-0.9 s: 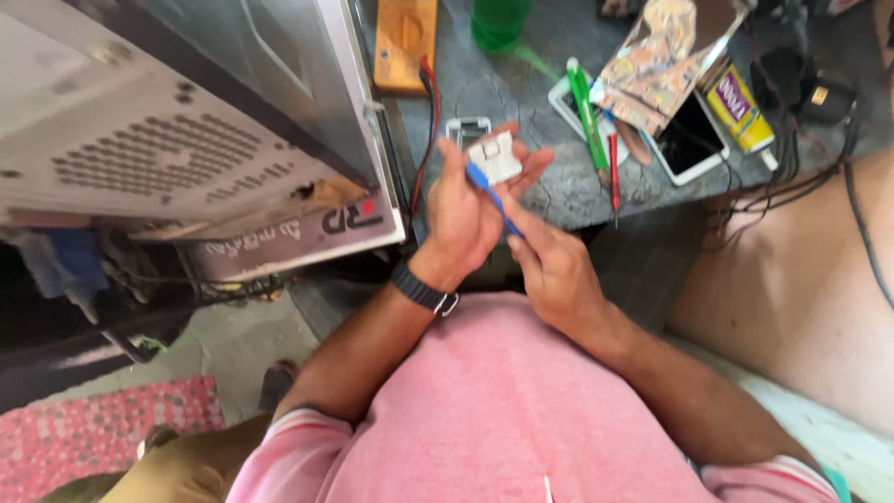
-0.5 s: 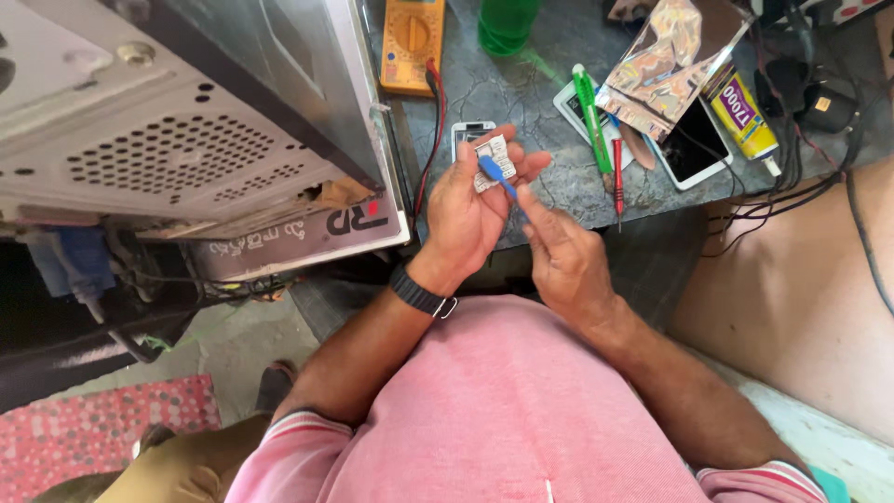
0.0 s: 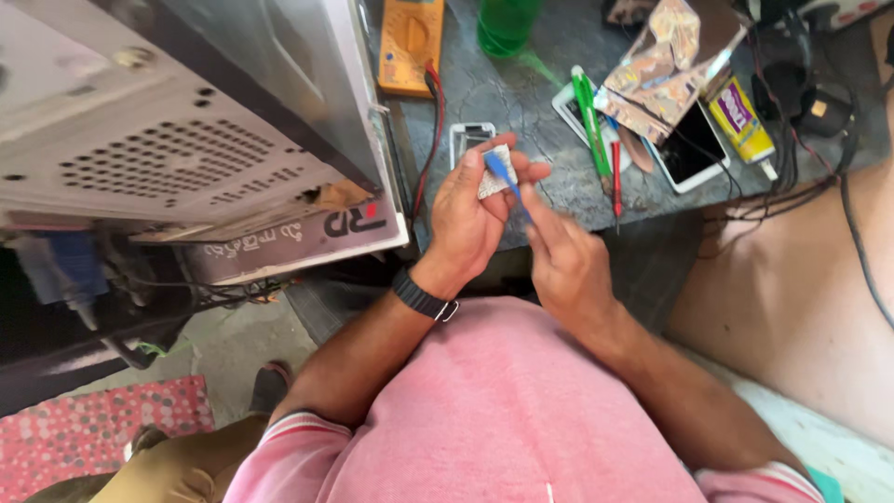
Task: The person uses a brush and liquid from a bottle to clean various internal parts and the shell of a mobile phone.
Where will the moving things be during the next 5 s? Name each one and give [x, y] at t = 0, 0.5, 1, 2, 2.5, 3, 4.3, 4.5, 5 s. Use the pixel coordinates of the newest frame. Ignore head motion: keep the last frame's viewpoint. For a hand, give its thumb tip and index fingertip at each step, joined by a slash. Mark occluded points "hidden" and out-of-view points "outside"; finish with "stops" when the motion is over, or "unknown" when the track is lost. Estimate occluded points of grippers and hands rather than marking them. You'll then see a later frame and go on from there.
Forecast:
blue toothbrush: [520, 201] [530, 206] [527, 207] [520, 199] [591, 182] [557, 160] [569, 195] [569, 195] [601, 185]
white phone keypad membrane: [494, 172] [484, 169] [489, 168] [496, 172] [507, 192] [505, 194] [502, 206] [503, 206] [501, 199]
left hand: [464, 151]/[507, 137] [455, 146]/[496, 130] [451, 150]/[500, 137] [502, 188]/[516, 142] [505, 196]/[514, 169] [517, 204]/[509, 166] [518, 205]/[519, 175] stops
right hand: [532, 234]/[528, 191] [543, 232]/[539, 190] [536, 237]/[533, 197] [528, 233]/[524, 190] [573, 218]/[588, 173] [531, 213]/[547, 161] [618, 195]/[578, 182] [617, 196]/[576, 181] [645, 190]/[606, 177]

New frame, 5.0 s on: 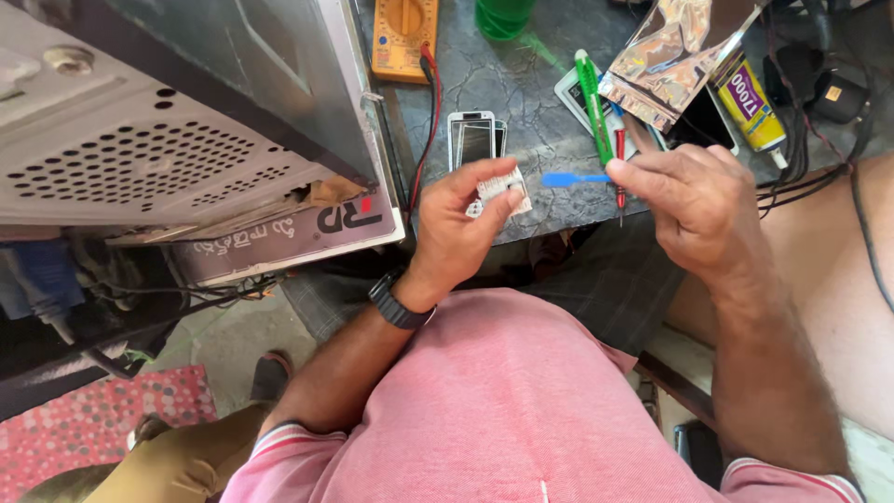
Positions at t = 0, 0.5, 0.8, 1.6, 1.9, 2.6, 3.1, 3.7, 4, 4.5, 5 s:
blue toothbrush: [603, 179] [568, 199] [570, 190] [565, 204] [573, 203] [559, 170] [554, 203] [555, 195] [553, 188] [548, 187] [551, 198]
left hand: [515, 198]/[512, 170] [504, 186]/[509, 168] [504, 186]/[506, 169] [494, 177]/[490, 153] [495, 176]/[486, 149] [503, 181]/[496, 159] [492, 173]/[493, 163] [495, 172]/[497, 164] stops
right hand: [650, 184]/[610, 170] [616, 203]/[575, 190] [611, 195]/[566, 184] [575, 222]/[567, 194] [588, 222]/[574, 193] [531, 202]/[541, 163] [572, 223]/[556, 186] [584, 219]/[558, 187] [571, 214]/[556, 181] [572, 212]/[554, 180] [571, 221]/[555, 187]

